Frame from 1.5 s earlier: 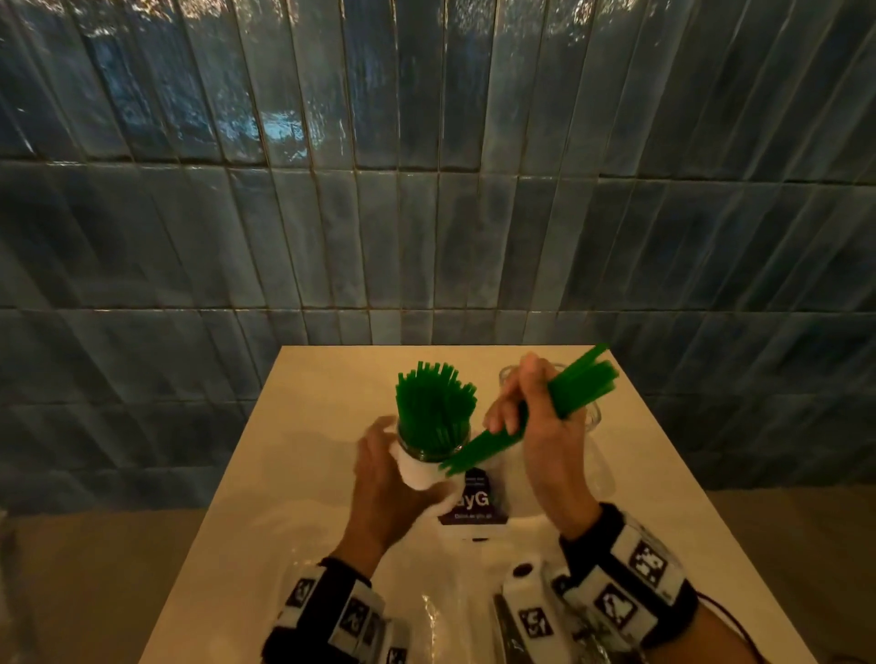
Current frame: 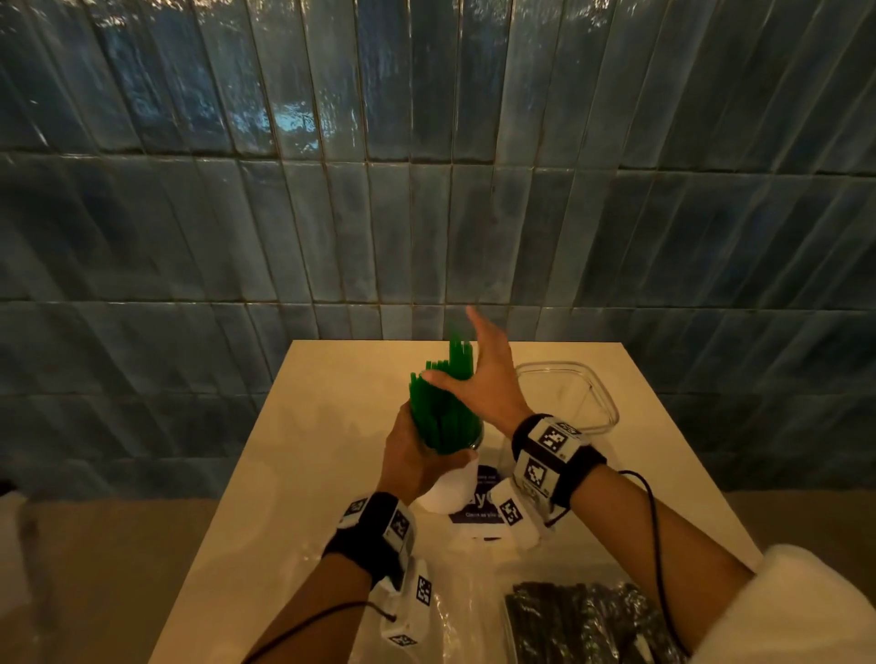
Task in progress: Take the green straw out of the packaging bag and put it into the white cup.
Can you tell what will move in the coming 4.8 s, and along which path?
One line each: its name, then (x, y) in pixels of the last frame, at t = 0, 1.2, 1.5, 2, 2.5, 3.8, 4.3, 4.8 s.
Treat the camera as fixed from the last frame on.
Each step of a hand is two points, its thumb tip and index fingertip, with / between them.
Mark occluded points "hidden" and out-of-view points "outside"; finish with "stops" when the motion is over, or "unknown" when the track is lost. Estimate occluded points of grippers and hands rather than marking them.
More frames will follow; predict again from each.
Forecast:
second bunch of green straws: hidden outside outside outside outside (483, 615) (505, 599) (555, 493)
clear plastic bag for green straws: (445, 609) outside outside outside outside (421, 626) stops
left hand: (474, 451)/(427, 400) outside/(399, 569) outside outside/(376, 656) outside/(353, 646) (422, 545)/(392, 574) (500, 593)/(483, 626) (455, 491)/(386, 420)
right hand: (425, 367)/(465, 309) (494, 641)/(480, 642) outside outside outside (499, 625)/(496, 551) (458, 513)/(456, 483) (513, 457)/(497, 494)

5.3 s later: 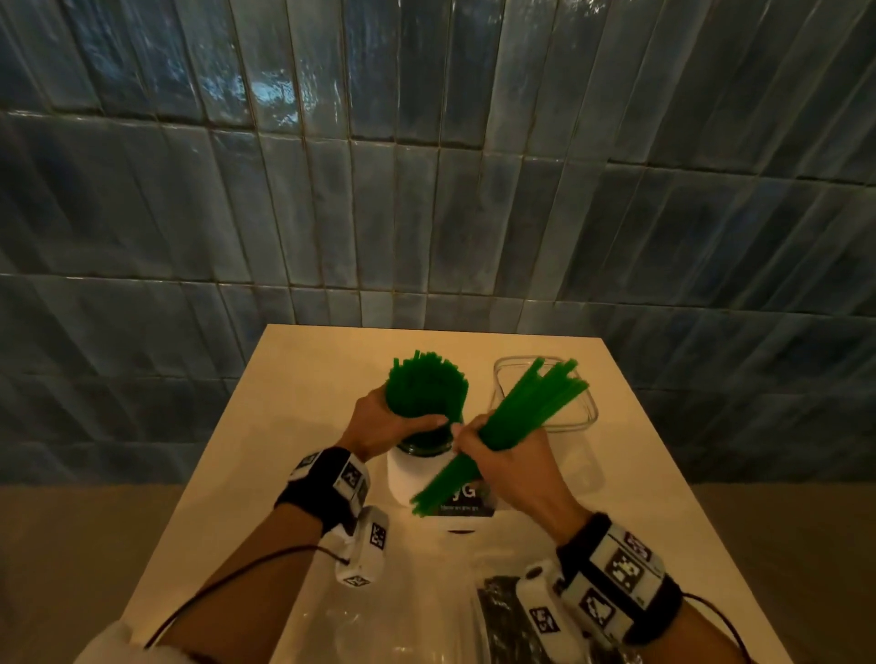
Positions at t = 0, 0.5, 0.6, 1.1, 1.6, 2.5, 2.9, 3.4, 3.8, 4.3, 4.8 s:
second bunch of green straws: (498, 434) (477, 368) (478, 368) (452, 381) (446, 394) hidden hidden hidden hidden hidden hidden
clear plastic bag for green straws: (390, 616) (390, 616) (390, 616) (390, 616) (390, 616) (390, 616) (390, 616) (390, 616) (390, 616) outside outside
left hand: (443, 419)/(416, 387) (422, 427)/(422, 398) (418, 429)/(422, 399) (436, 445)/(427, 389) (440, 444)/(413, 391) (442, 465)/(423, 411) (446, 464)/(413, 402) (442, 464)/(416, 404) (411, 480)/(353, 400) outside/(282, 643) outside
right hand: (455, 428)/(460, 444) (438, 383)/(441, 376) (440, 383)/(441, 374) (411, 402)/(416, 391) (421, 391)/(434, 366) (370, 414)/(401, 346) (386, 408)/(379, 377) (388, 406)/(396, 350) (441, 449)/(448, 411) outside/(447, 635) (415, 644)/(417, 608)

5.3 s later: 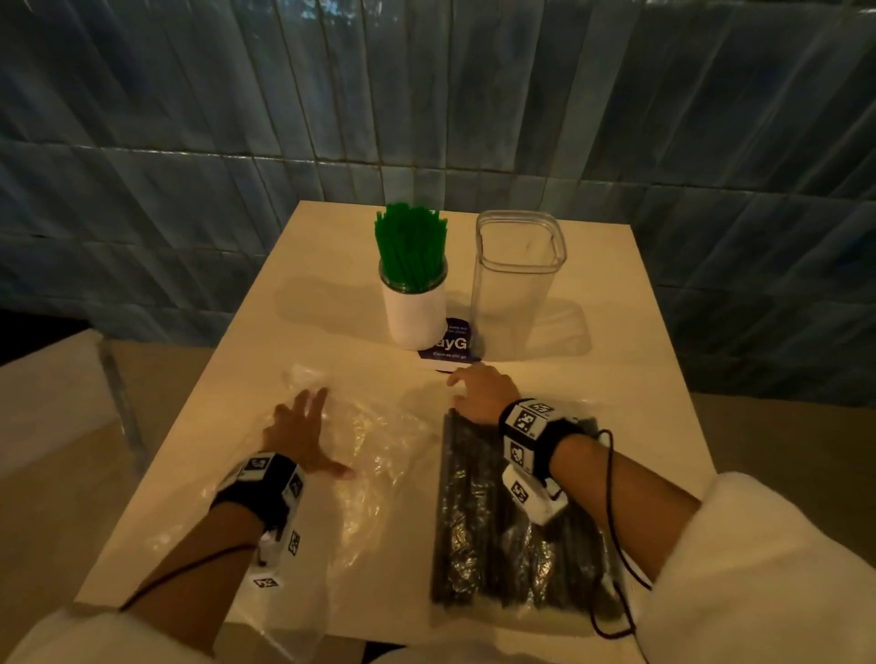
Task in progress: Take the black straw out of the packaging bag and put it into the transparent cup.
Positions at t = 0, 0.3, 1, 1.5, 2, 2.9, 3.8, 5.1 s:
plastic bag of black straws: (520, 509) (531, 504) (570, 513) (619, 533) (636, 542) (592, 520) (540, 464) (445, 431)
left hand: (351, 474)/(321, 386) (345, 460)/(314, 376) (454, 376)/(454, 386) (446, 354)/(459, 371) (479, 376)/(486, 379) (402, 359)/(422, 376) (425, 358)/(392, 373) (470, 429)/(463, 437)
right hand: (449, 399)/(448, 380) (495, 398)/(500, 392) (516, 387)/(510, 382) (483, 378)/(479, 378) (481, 382)/(479, 374) (595, 382)/(594, 365) (481, 354)/(450, 340) (463, 446)/(458, 435)

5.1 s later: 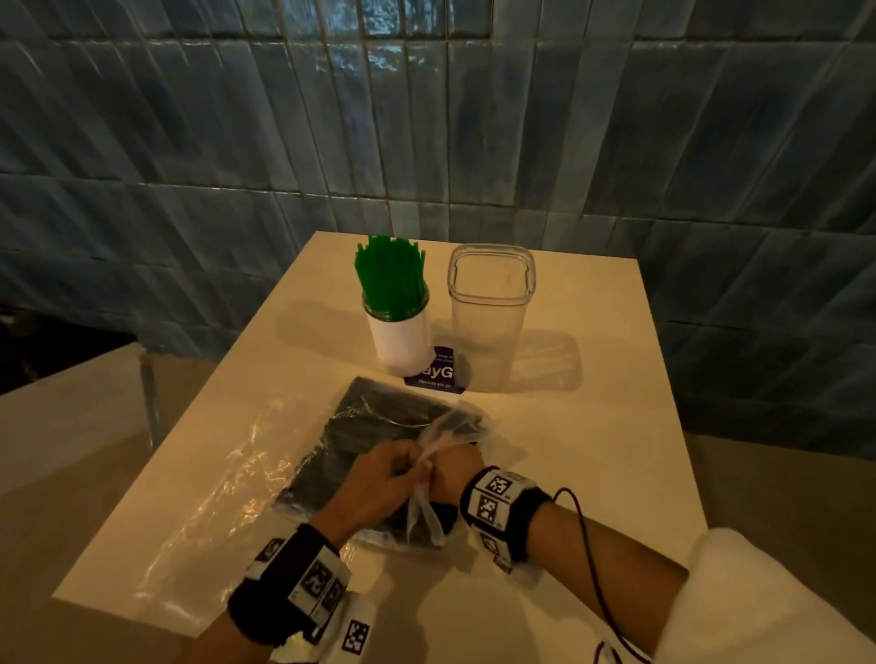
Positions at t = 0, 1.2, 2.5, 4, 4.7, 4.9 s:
plastic bag of black straws: (381, 459) (383, 464) (375, 436) (383, 462) stops
first bunch of black straws: hidden (450, 470) (517, 335) (493, 319) stops
left hand: (429, 459)/(424, 467) (430, 457)/(413, 433) (517, 376)/(518, 354) (435, 440)/(433, 452) (438, 450)/(430, 444) (443, 448)/(435, 436)
right hand: (429, 477)/(428, 465) (470, 491)/(475, 475) (508, 260)/(509, 265) (465, 480)/(458, 457) (441, 474)/(442, 437) (433, 480)/(440, 424)

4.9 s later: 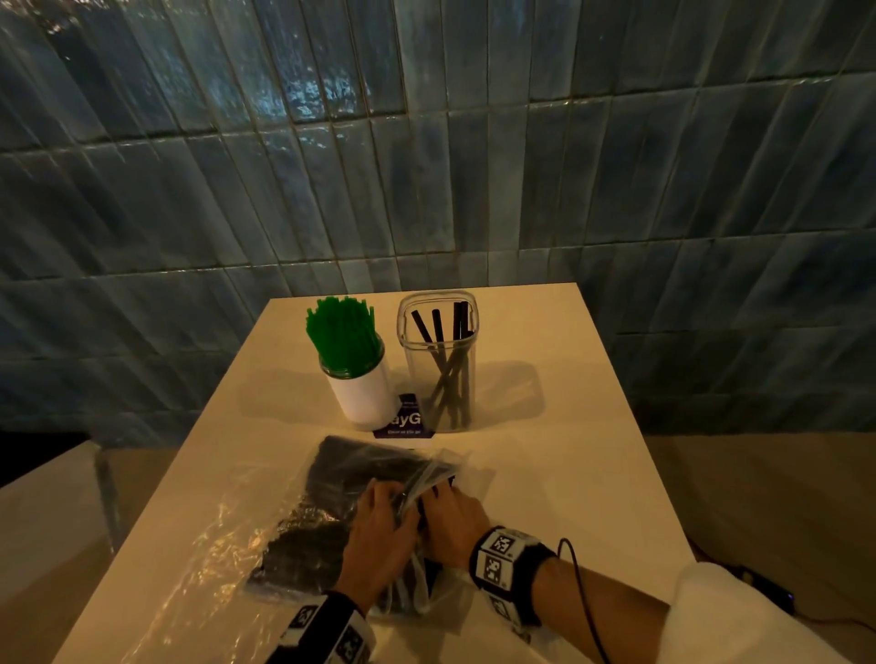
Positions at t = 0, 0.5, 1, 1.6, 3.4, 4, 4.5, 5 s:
plastic bag of black straws: (353, 523) (355, 523) (359, 520) (344, 497) (344, 497) (344, 497) (344, 497) (355, 503)
second bunch of black straws: hidden (441, 520) (573, 469) (473, 459) (448, 440) hidden hidden hidden
tall transparent cup: (441, 360) (441, 360) (441, 360) (441, 360) (458, 424) (430, 392) (428, 362) (430, 362)
left hand: (415, 497)/(407, 486) (413, 499)/(398, 475) (466, 521)/(401, 455) (450, 478)/(449, 461) (452, 460)/(426, 412) (428, 411)/(393, 377) (420, 372)/(381, 337) (434, 549)/(413, 524)
right hand: (412, 532)/(411, 473) (456, 534)/(464, 516) (644, 487)/(622, 485) (468, 430)/(474, 419) (419, 435)/(435, 440) (401, 422)/(427, 419) (404, 356)/(423, 361) (466, 413)/(468, 432)

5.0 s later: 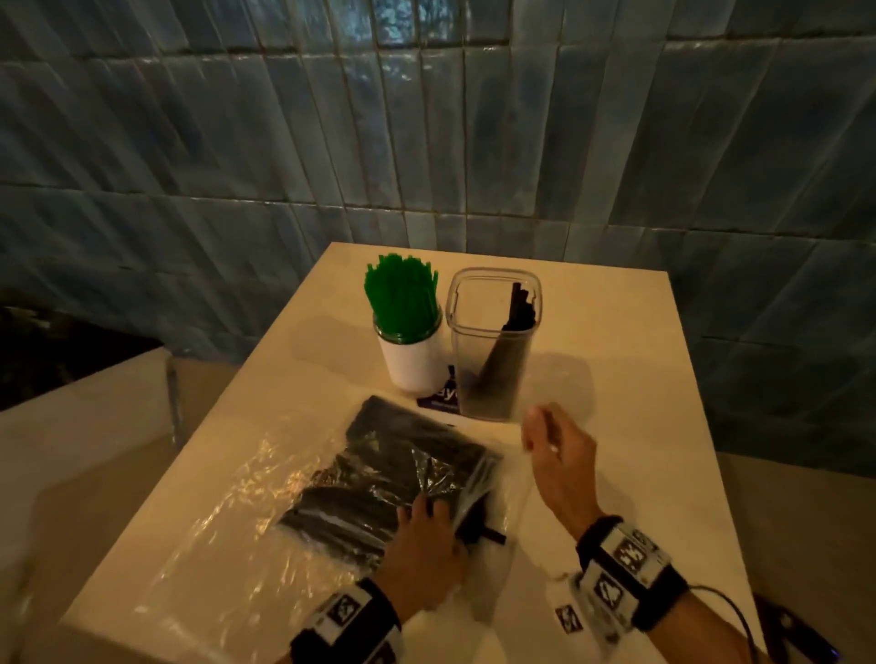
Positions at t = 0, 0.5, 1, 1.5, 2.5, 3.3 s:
third bunch of black straws: hidden hidden (456, 526) (579, 526) (522, 463) (544, 242)
left hand: (464, 538)/(446, 506) (443, 512)/(441, 503) (459, 525)/(435, 474) (459, 527)/(433, 471) (510, 477)/(505, 448) (518, 364)/(465, 295)
right hand: (526, 409)/(525, 432) (435, 513)/(437, 501) (448, 518)/(453, 510) (651, 557)/(621, 546) (511, 433)/(519, 430) (567, 138)/(562, 142)

